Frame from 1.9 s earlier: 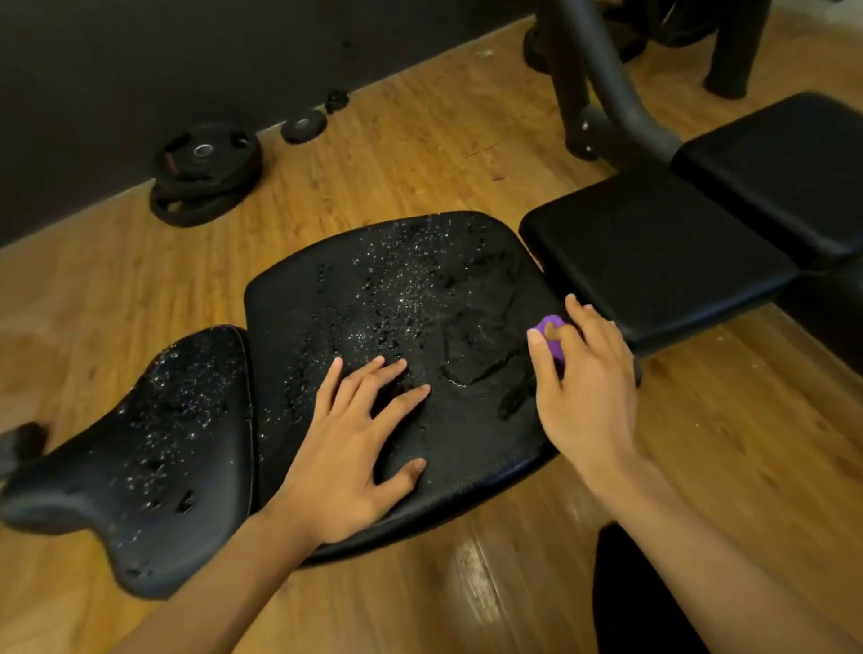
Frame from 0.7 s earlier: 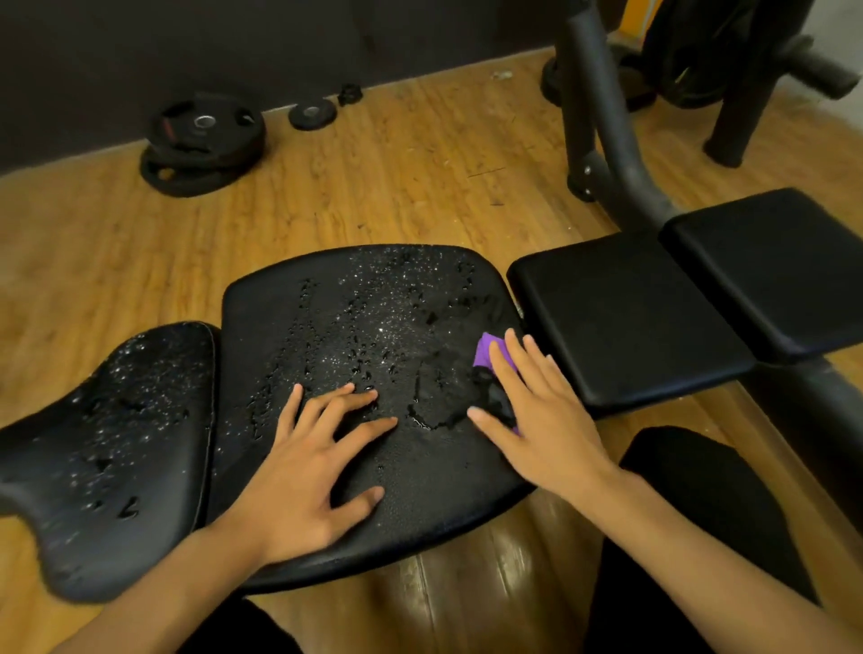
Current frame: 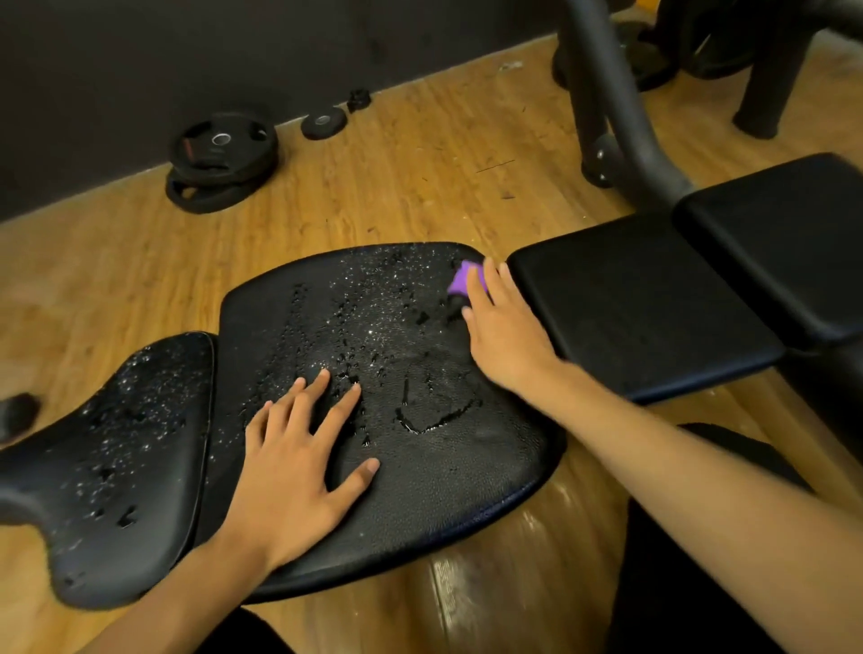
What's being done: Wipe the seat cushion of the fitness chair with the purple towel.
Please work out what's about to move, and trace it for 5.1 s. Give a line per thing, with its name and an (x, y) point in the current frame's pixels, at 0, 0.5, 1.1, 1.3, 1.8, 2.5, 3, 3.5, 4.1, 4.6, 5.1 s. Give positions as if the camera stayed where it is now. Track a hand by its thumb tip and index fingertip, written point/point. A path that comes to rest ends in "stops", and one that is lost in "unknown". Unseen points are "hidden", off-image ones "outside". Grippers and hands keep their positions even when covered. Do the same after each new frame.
purple and grey towel: (469, 283) (479, 315) (492, 334) (468, 255) (470, 299) (476, 293) (491, 376) (474, 358) (475, 359) (463, 289) (460, 270)
right hand: (469, 306)/(481, 265) (458, 339)/(485, 290) (480, 365)/(487, 316) (455, 275)/(466, 236) (451, 324)/(468, 279) (458, 314)/(469, 272) (486, 408)/(479, 357) (468, 390)/(460, 348) (468, 385)/(463, 344) (456, 311)/(453, 274) (451, 285)/(450, 251)

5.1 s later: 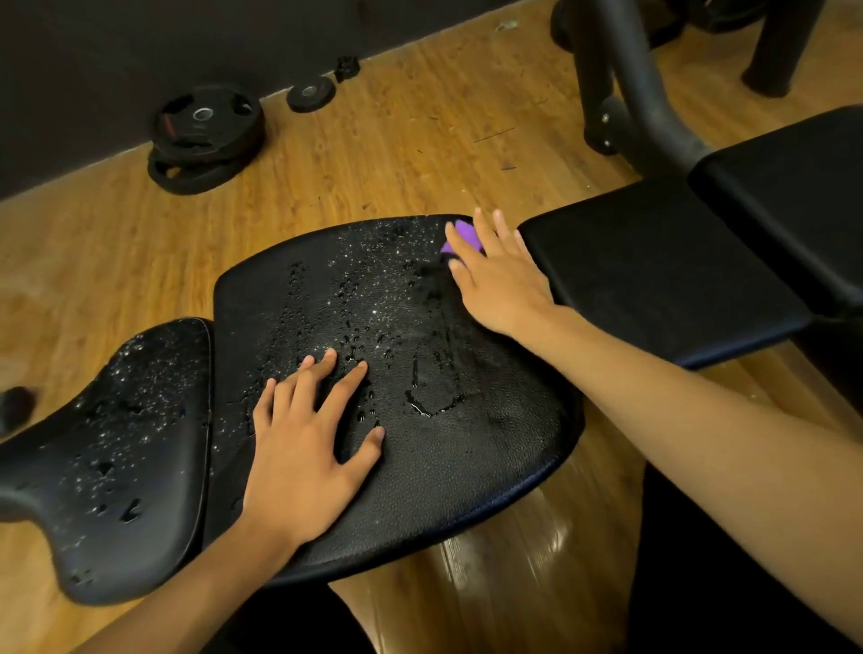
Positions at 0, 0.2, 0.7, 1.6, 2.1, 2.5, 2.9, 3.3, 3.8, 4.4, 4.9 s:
purple and grey towel: (465, 243) (485, 311) (462, 274) (505, 358) (525, 364) (457, 223) (489, 341) (467, 304) (448, 261) (441, 329) (420, 274)
left hand: (376, 426)/(361, 367) (378, 426)/(361, 365) (378, 424)/(361, 366) (378, 425)/(362, 363) (378, 425)/(360, 364) (378, 424)/(362, 365) (377, 424)/(361, 365) (375, 420)/(354, 363) (373, 418)/(350, 365) (372, 414)/(350, 357) (368, 413)/(348, 353)
right hand: (456, 258)/(453, 223) (484, 339)/(477, 296) (451, 296)/(456, 249) (502, 381)/(479, 330) (517, 400)/(505, 350) (451, 248)/(443, 211) (479, 365)/(467, 318) (462, 336)/(459, 284) (431, 292)/(430, 247) (425, 376)/(422, 314) (409, 306)/(413, 255)

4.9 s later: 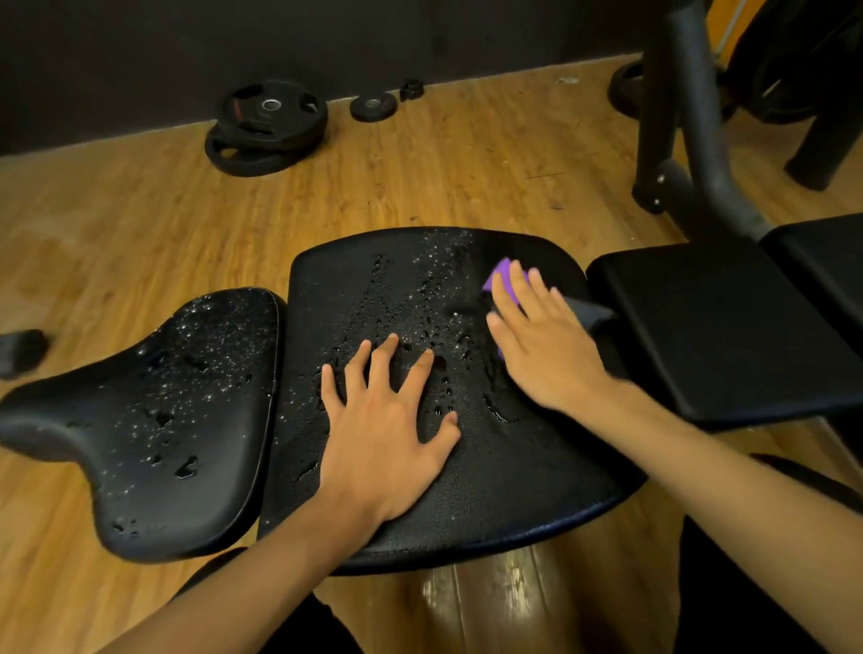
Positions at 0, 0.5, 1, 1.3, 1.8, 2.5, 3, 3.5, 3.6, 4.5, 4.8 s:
purple and grey towel: (510, 286) (530, 360) (530, 348) (500, 249) (521, 342) (533, 390) (512, 258) (542, 280) (542, 290) (535, 380) (544, 385)
left hand: (453, 409)/(429, 349) (374, 397)/(353, 341) (263, 419)/(253, 378) (268, 425)/(255, 377) (286, 432)/(259, 376) (285, 438)/(297, 385) stops
right hand: (496, 315)/(503, 268) (491, 343)/(479, 292) (499, 367)/(498, 308) (469, 250)/(480, 214) (490, 359)/(494, 306) (504, 424)/(507, 360) (473, 275)/(486, 236) (506, 299)/(519, 256) (504, 315)/(520, 273) (500, 400)/(512, 338) (499, 413)/(521, 352)

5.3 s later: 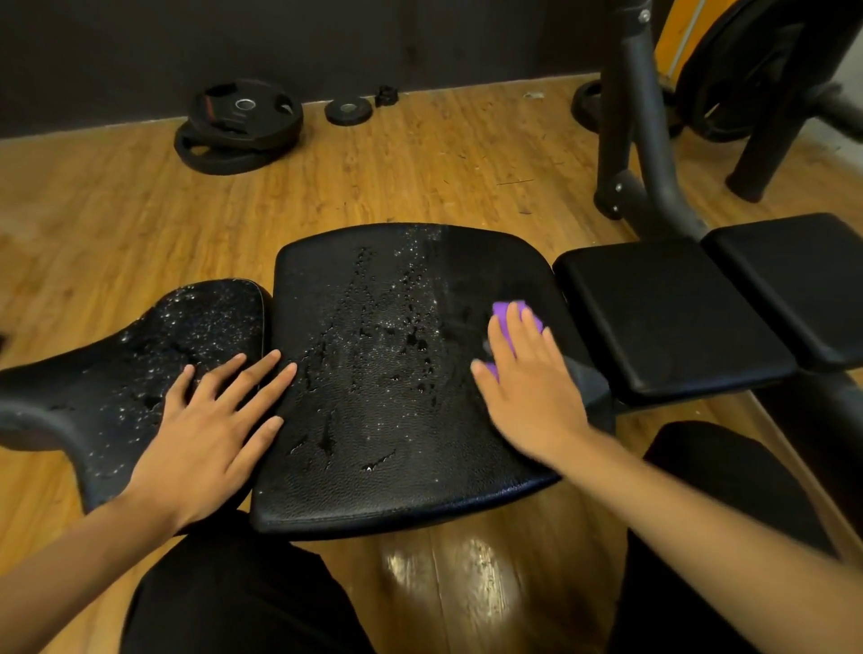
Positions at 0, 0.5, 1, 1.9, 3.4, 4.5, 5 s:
purple and grey towel: (519, 334) (524, 320) (528, 279) (504, 362) (448, 262) (429, 291) (401, 242)
right hand: (478, 354)/(500, 311) (484, 337)/(508, 297) (493, 299)/(516, 262) (463, 403)/(485, 356) (416, 285)/(435, 241) (403, 324)/(416, 272) (377, 254)/(401, 207)

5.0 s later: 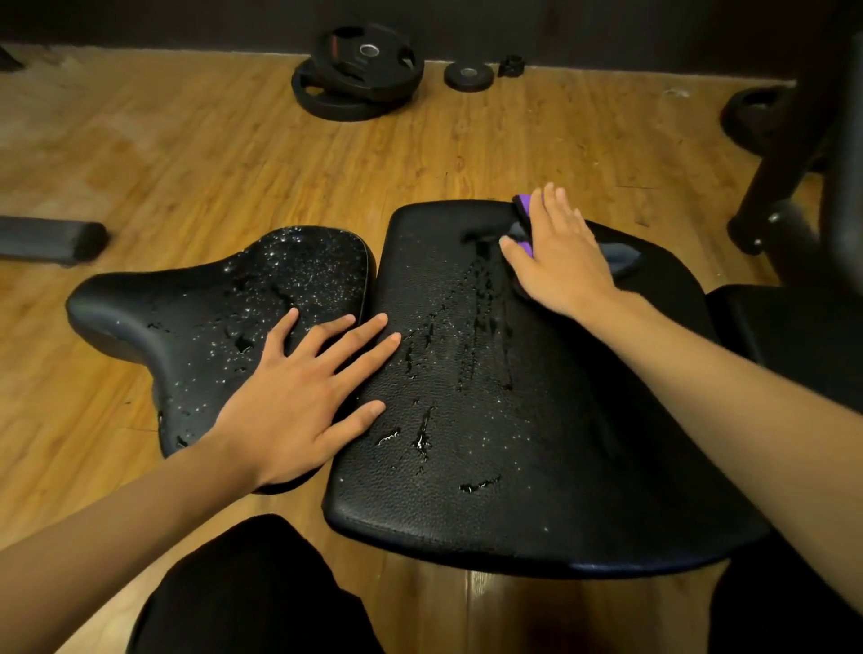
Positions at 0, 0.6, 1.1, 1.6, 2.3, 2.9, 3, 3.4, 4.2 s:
purple and grey towel: (534, 229) (538, 236) (573, 402) (592, 425) (485, 460) (487, 450) (608, 402) (592, 416) (515, 285)
left hand: (378, 396)/(389, 338) (378, 398)/(389, 337) (380, 397)/(392, 338) (380, 397)/(392, 339) (378, 397)/(389, 339) (378, 396)/(387, 341) (377, 397)/(386, 342) (377, 399)/(385, 343) (378, 396)/(363, 336)
right hand: (505, 237)/(543, 189) (511, 248)/(540, 204) (545, 444)/(566, 367) (569, 476)/(587, 397) (466, 510)/(478, 424) (480, 477)/(480, 401) (594, 411)/(598, 356) (559, 446)/(584, 381) (488, 299)/(517, 254)

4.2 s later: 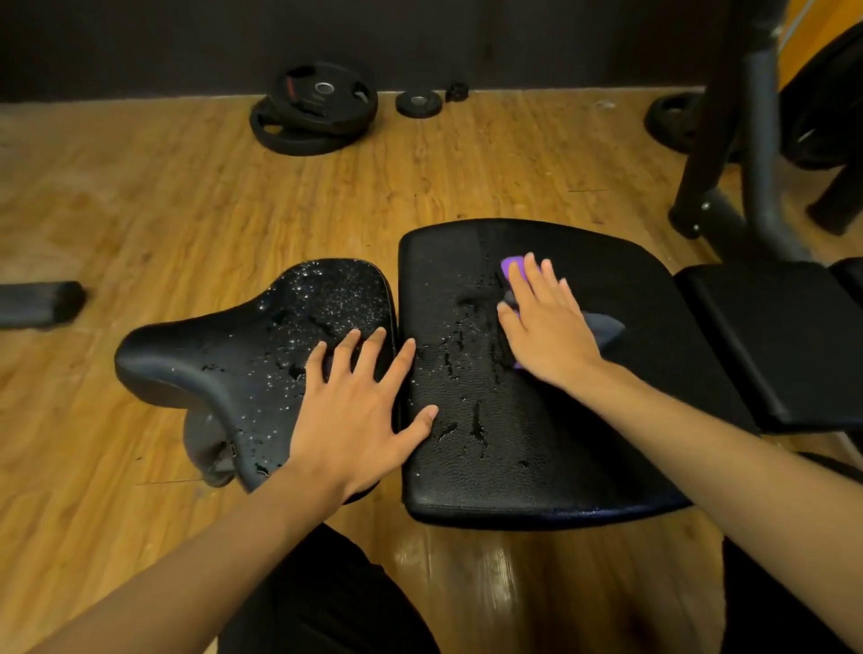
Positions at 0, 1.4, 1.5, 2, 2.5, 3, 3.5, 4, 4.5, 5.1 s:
purple and grey towel: (523, 290) (516, 258) (524, 304) (508, 270) (508, 254) (511, 320) (501, 344) (562, 307) (638, 370) (531, 334)
left hand: (431, 400)/(400, 351) (382, 415)/(363, 350) stops
right hand: (503, 304)/(520, 263) (495, 273)/(509, 236) (501, 329)/(513, 283) (485, 291)/(503, 251) (485, 267)/(509, 230) (489, 328)/(501, 287) (483, 351)/(490, 306) (549, 309)/(553, 273) (616, 375)/(617, 324) (517, 345)/(500, 296)

